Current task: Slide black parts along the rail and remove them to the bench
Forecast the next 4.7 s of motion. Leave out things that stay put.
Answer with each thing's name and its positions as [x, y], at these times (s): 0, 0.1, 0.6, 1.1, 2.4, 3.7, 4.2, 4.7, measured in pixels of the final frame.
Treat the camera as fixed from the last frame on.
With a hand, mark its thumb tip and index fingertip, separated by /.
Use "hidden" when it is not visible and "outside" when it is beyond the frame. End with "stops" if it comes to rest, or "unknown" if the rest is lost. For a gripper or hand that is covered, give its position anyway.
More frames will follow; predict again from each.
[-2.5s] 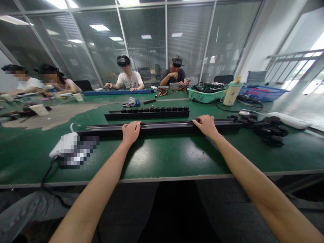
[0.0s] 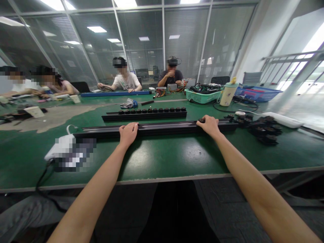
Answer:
black plastic socket module: [201, 121] [202, 121] [203, 121] [205, 120] [212, 120] [214, 121] [216, 120] [218, 121]
right hand: [198, 122]/[201, 122] [198, 122]/[201, 122] [200, 122]/[202, 122] [201, 122]/[204, 122] [208, 121]/[213, 121] [209, 121]/[213, 122] [210, 120]/[214, 121] [212, 120]/[216, 121]

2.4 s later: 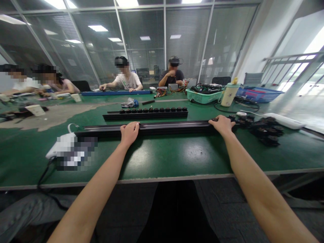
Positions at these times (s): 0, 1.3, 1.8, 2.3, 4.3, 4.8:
black plastic socket module: [214, 120] [216, 121] [218, 120] [219, 121] hidden [226, 121]

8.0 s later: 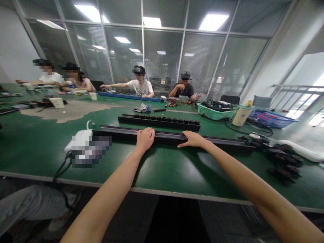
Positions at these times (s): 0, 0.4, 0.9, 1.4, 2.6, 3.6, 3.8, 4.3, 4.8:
long black rail: [172, 139] [179, 132] [228, 121] [251, 148] [257, 148] [256, 144] [248, 141] stops
left hand: [153, 131]/[155, 131] [153, 128]/[152, 120] [153, 128]/[149, 116] [154, 129]/[152, 120] [158, 131]/[157, 130] [158, 131]/[157, 133] [158, 131]/[157, 133] [158, 133]/[157, 134] [159, 134]/[160, 136]
right hand: [178, 147]/[181, 136] [183, 139]/[188, 128] [221, 124]/[233, 123] [239, 142]/[250, 147] [249, 148]/[267, 151] [258, 148]/[271, 149] [259, 148]/[271, 148] [191, 129]/[194, 120] [177, 127]/[178, 120]

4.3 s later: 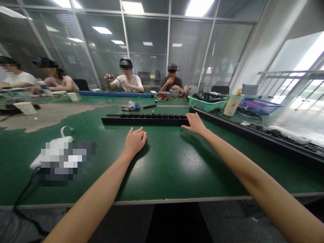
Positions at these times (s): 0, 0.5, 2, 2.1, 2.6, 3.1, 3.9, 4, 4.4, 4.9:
short black rail with sockets: [147, 121] [146, 121] [163, 142] stops
black plastic socket module: [183, 117] hidden [215, 135] [215, 135] [214, 137] [218, 136] stops
left hand: [145, 134]/[146, 135] [148, 135]/[149, 136] [154, 145]/[151, 133] [154, 145]/[151, 133] [155, 145]/[151, 134] stops
right hand: [182, 125]/[185, 116] [168, 124]/[168, 116] [214, 142]/[217, 128] [214, 143]/[217, 129] [219, 139]/[219, 134] [221, 135]/[220, 132] stops

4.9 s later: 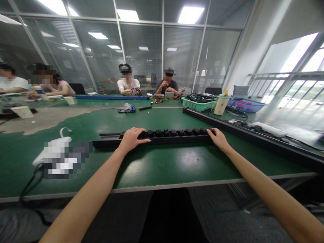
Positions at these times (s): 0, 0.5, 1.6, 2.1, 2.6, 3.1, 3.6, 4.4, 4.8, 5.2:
black plastic socket module: [212, 132] [213, 132] [215, 132] [216, 132] [216, 131] [217, 131] [219, 131] [234, 133] [240, 137] [248, 141]
right hand: [207, 129]/[208, 130] [208, 130]/[208, 131] [209, 131]/[209, 132] [210, 131]/[210, 132] [211, 131]/[211, 132] [212, 131]/[212, 131] [213, 131]/[213, 131] [229, 135]/[230, 134] [241, 136]/[244, 134] [204, 132]/[201, 127]

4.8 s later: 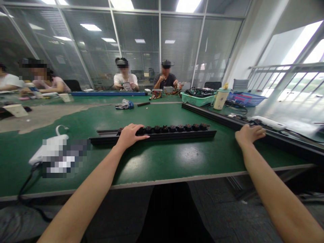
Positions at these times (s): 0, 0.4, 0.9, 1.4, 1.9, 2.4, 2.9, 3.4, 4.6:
black plastic socket module: [240, 130] [247, 135] stops
right hand: [240, 130]/[243, 128] [203, 126]/[200, 122] [200, 126]/[199, 125] [200, 127]/[202, 125] [200, 125]/[200, 125] [200, 126]/[201, 125] [201, 126]/[202, 125] [201, 126]/[203, 125] [203, 125]/[205, 125]

